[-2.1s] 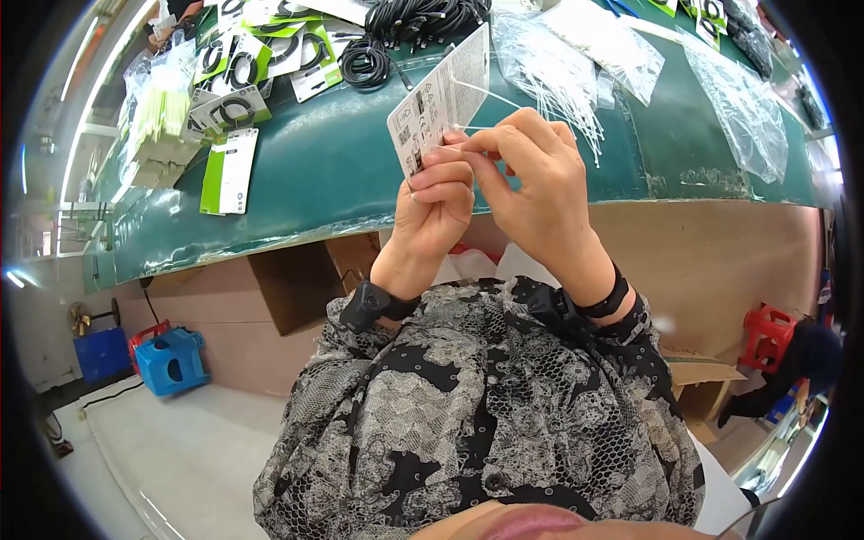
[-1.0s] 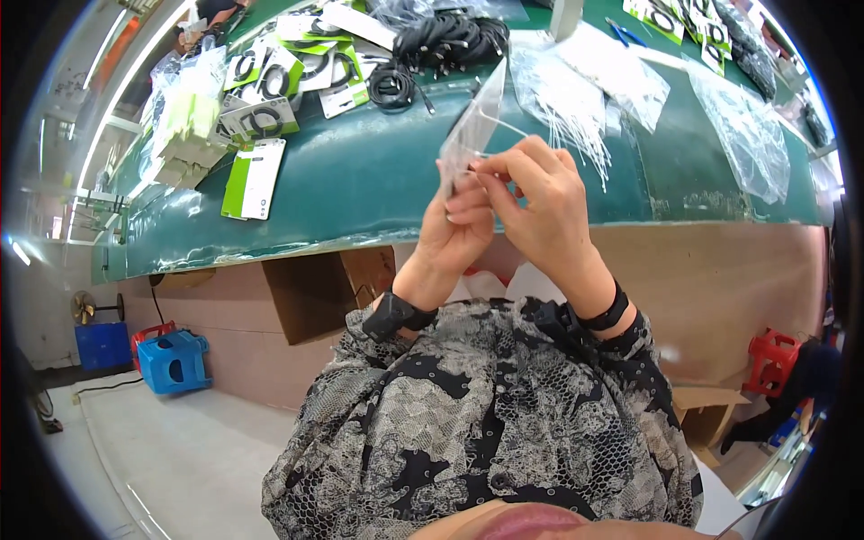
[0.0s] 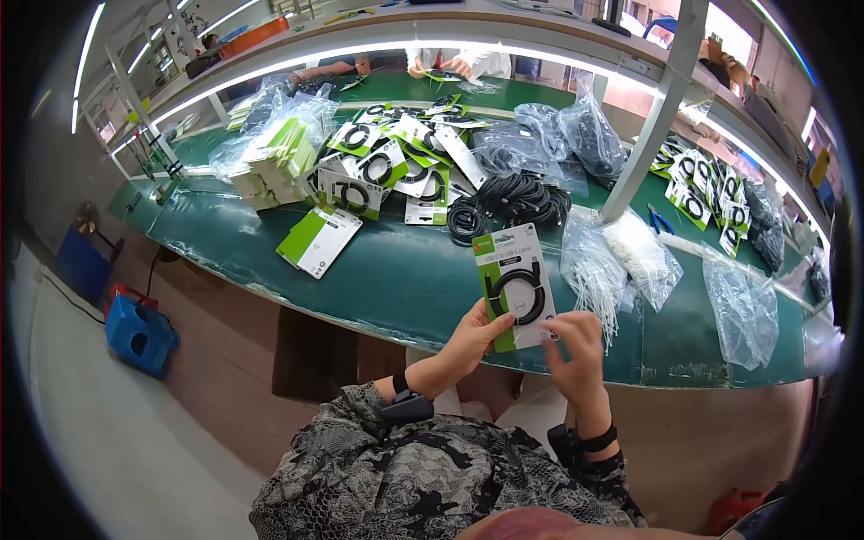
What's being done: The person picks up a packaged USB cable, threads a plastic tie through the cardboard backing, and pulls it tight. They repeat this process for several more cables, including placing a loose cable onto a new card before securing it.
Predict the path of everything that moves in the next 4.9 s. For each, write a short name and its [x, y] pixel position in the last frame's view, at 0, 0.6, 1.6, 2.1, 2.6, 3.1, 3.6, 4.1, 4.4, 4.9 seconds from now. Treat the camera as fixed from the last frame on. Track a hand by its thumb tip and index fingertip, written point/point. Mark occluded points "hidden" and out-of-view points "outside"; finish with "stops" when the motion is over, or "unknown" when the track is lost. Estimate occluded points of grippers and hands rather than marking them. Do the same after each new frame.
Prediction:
green and white card with coiled black cable: [514, 288] [519, 274] [503, 245] [500, 246] [502, 237] [466, 237] [454, 243] stops
green and white card with coiled black cable: hidden hidden [474, 112] [474, 112] [474, 112] [490, 138] [476, 186] [498, 231] [502, 236] [517, 246]
left hand: [512, 314]/[516, 299] [514, 301]/[516, 287] [499, 280]/[496, 261] [497, 281]/[493, 261] [498, 273]/[496, 259] [459, 256]/[459, 250] [477, 205]/[467, 199] [486, 249]/[488, 234] [494, 253]/[496, 234] [503, 259]/[504, 239]
right hand: [556, 336]/[558, 317] [529, 327]/[528, 321] [512, 292]/[510, 279] [518, 296]/[508, 277] [516, 291]/[508, 278] [511, 155]/[529, 139] [498, 206]/[506, 199] [517, 240]/[521, 218] [508, 243]/[507, 227] [519, 243]/[521, 237]

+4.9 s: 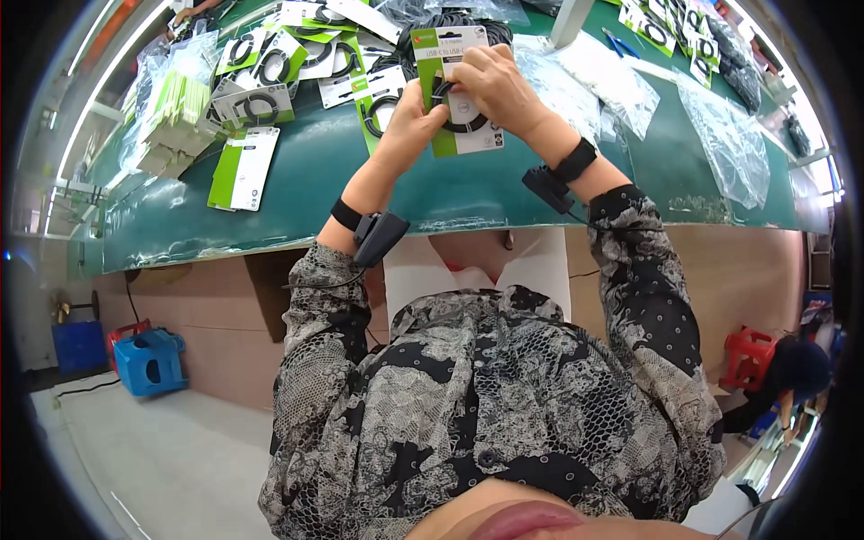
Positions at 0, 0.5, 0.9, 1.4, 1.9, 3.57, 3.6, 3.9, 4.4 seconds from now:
green and white card with coiled black cable: [456, 90] [450, 86] [440, 103] [398, 85] [406, 53] [377, 35] stops
green and white card with coiled black cable: hidden hidden hidden hidden outside [391, 92] [393, 95] [401, 108] [398, 98]
left hand: [446, 110]/[441, 89] [439, 101]/[433, 90] [440, 101]/[411, 92] [403, 129]/[403, 122] [380, 89]/[384, 84] [371, 86]/[374, 75] [372, 87]/[376, 76] [384, 98]/[387, 88] [392, 92]/[388, 83]
right hand: [459, 88]/[459, 80] [470, 97]/[483, 77] [455, 117]/[463, 97] [429, 104]/[428, 104] [440, 75]/[434, 79] [412, 68]/[400, 68] [410, 73]/[400, 72] [410, 100]/[403, 94] [414, 87]/[416, 66]

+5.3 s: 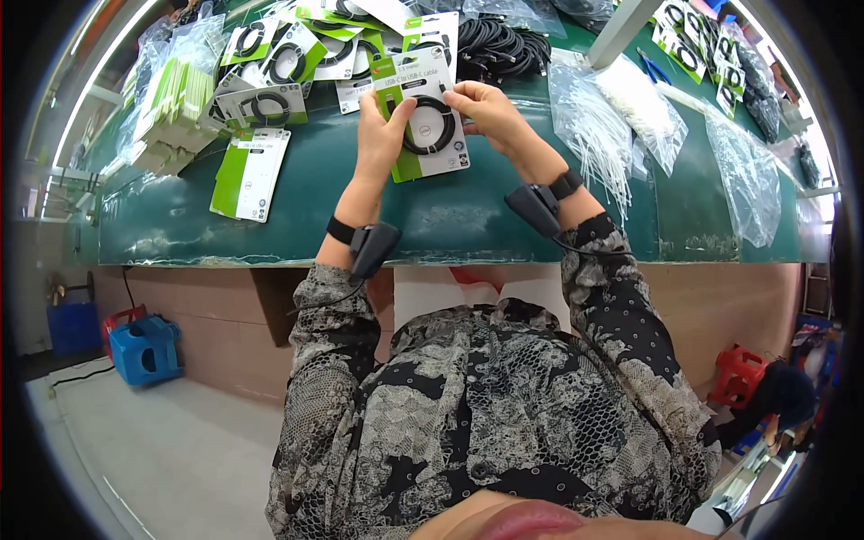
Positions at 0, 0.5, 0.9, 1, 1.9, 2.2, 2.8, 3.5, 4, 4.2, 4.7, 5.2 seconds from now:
green and white card with coiled black cable: [383, 67] [383, 67] [383, 67] [383, 67] [383, 67] [383, 67] [383, 67] [383, 67] [383, 67] [383, 67] [383, 67] [412, 136]
green and white card with coiled black cable: [421, 115] [433, 132] [432, 134] [434, 134] [423, 118] [424, 123] [407, 112] [426, 134] [313, 82] [238, 59] [241, 20] hidden
left hand: [408, 99]/[397, 87] [447, 163]/[446, 153] [448, 165]/[448, 158] [449, 165]/[448, 158] [392, 119]/[385, 109] [404, 126]/[400, 112] [397, 117]/[380, 111] [412, 133]/[394, 116] [297, 92]/[288, 82] [233, 63]/[223, 60] [241, 30]/[226, 33] [386, 150]/[365, 132]
right hand: [446, 99]/[442, 100] [467, 131]/[472, 117] [463, 143]/[462, 124] [462, 144]/[458, 125] [445, 87]/[442, 84] [450, 102]/[443, 100] [416, 99]/[415, 67] [434, 129]/[423, 119] [473, 93]/[467, 84] [473, 141]/[464, 139] [469, 140]/[461, 136] [447, 156]/[446, 131]

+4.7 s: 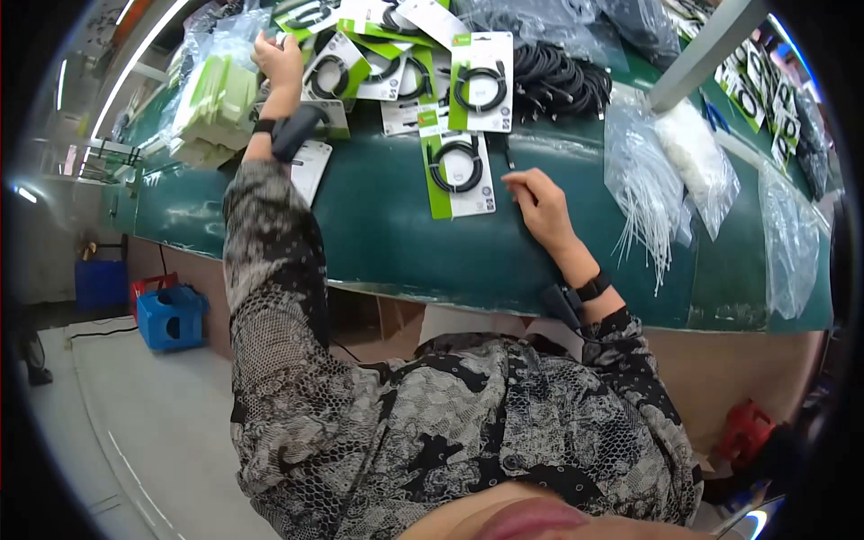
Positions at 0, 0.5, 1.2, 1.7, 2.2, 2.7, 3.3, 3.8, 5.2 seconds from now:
green and white card with coiled black cable: [456, 165] [466, 179] [508, 278] [521, 302] [523, 295] [521, 288] [556, 388] [560, 424] [546, 318]
white plastic zip tie: hidden hidden hidden hidden [518, 287] [522, 281] [521, 289] hidden [538, 309]
left hand: [304, 28]/[288, 28] [439, 179]/[421, 154] [486, 258]/[482, 230] [504, 280]/[511, 265] [506, 272]/[508, 255] [510, 270]/[514, 253] [522, 316]/[531, 303] [533, 351]/[547, 346] [524, 302]/[525, 276]
right hand: [523, 185]/[516, 179] [499, 197]/[501, 171] [530, 244]/[521, 235] [545, 263]/[536, 246] [521, 304]/[518, 303] [531, 301]/[528, 301] [536, 337]/[536, 320] [591, 377]/[565, 342] [550, 303]/[552, 303]

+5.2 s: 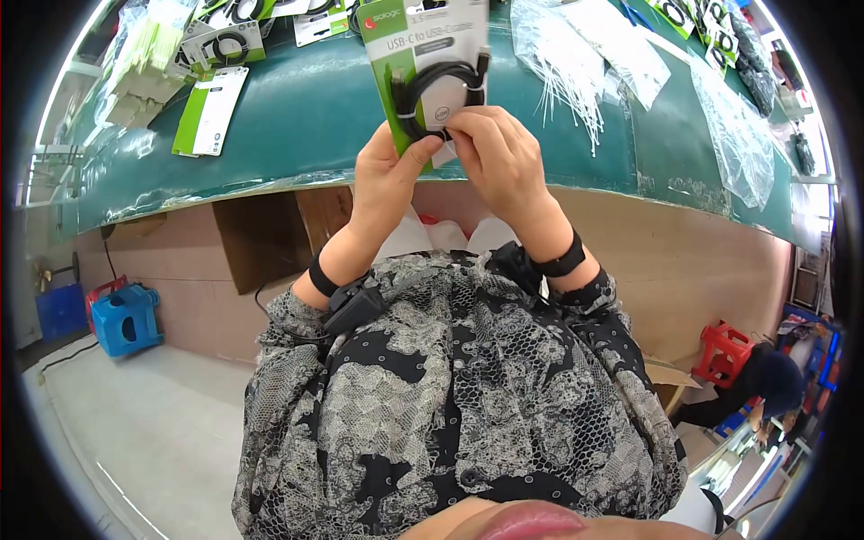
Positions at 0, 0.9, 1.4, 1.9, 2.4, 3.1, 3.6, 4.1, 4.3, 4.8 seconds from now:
green and white card with coiled black cable: [432, 78] [441, 110] [455, 102] [539, 213] [536, 202] [486, 84] [455, 48] [477, 56] [481, 63] [486, 68]
white plastic zip tie: [447, 135] [455, 148] [463, 146] [487, 196] [481, 170] [471, 128] [471, 130] [469, 125] stops
left hand: [434, 143]/[429, 118] [447, 150]/[445, 130] [455, 150]/[453, 127] [474, 183]/[497, 169] [476, 175]/[504, 163] [452, 131]/[453, 102] [456, 111]/[447, 90] [455, 120]/[447, 104] [455, 125]/[445, 108] [456, 128]/[453, 97]
right hand: [460, 129]/[459, 121] [464, 145]/[466, 139] [478, 145]/[479, 135] [566, 232]/[535, 181] [550, 201]/[513, 179] [500, 135]/[497, 119] [496, 126]/[492, 107] [488, 128]/[485, 110] [487, 130]/[483, 112] [485, 138]/[483, 115]

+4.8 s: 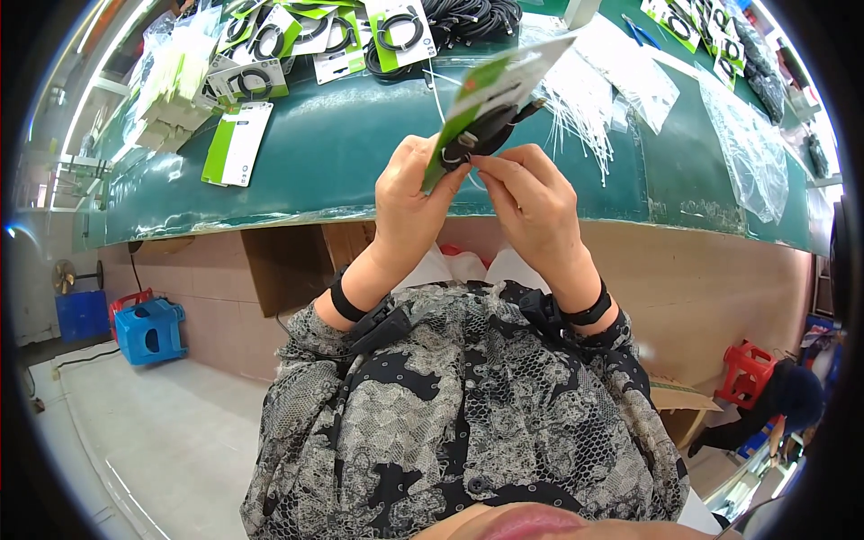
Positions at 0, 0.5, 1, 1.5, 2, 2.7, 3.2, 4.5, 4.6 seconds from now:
green and white card with coiled black cable: [489, 111] [557, 213] [560, 207] [561, 213] [429, 94] [432, 95] [428, 96] [445, 115] [450, 117]
white plastic zip tie: [471, 167] [501, 179] [511, 176] [508, 176] [469, 177] [474, 175] [467, 177] [468, 187] [471, 191]
left hand: [464, 169]/[459, 141] [479, 199]/[501, 180] [474, 192]/[488, 173] [476, 197]/[493, 172] [449, 174]/[436, 142] [448, 175]/[438, 144] [442, 166]/[435, 136] [448, 170]/[446, 141] [449, 171]/[448, 140]
right hand: [491, 179]/[487, 157] [554, 230]/[537, 178] [586, 187]/[538, 162] [563, 203]/[519, 187] [494, 187]/[496, 167] [488, 183]/[488, 159] [496, 170]/[491, 158] [508, 156]/[516, 128] [493, 160]/[500, 129]

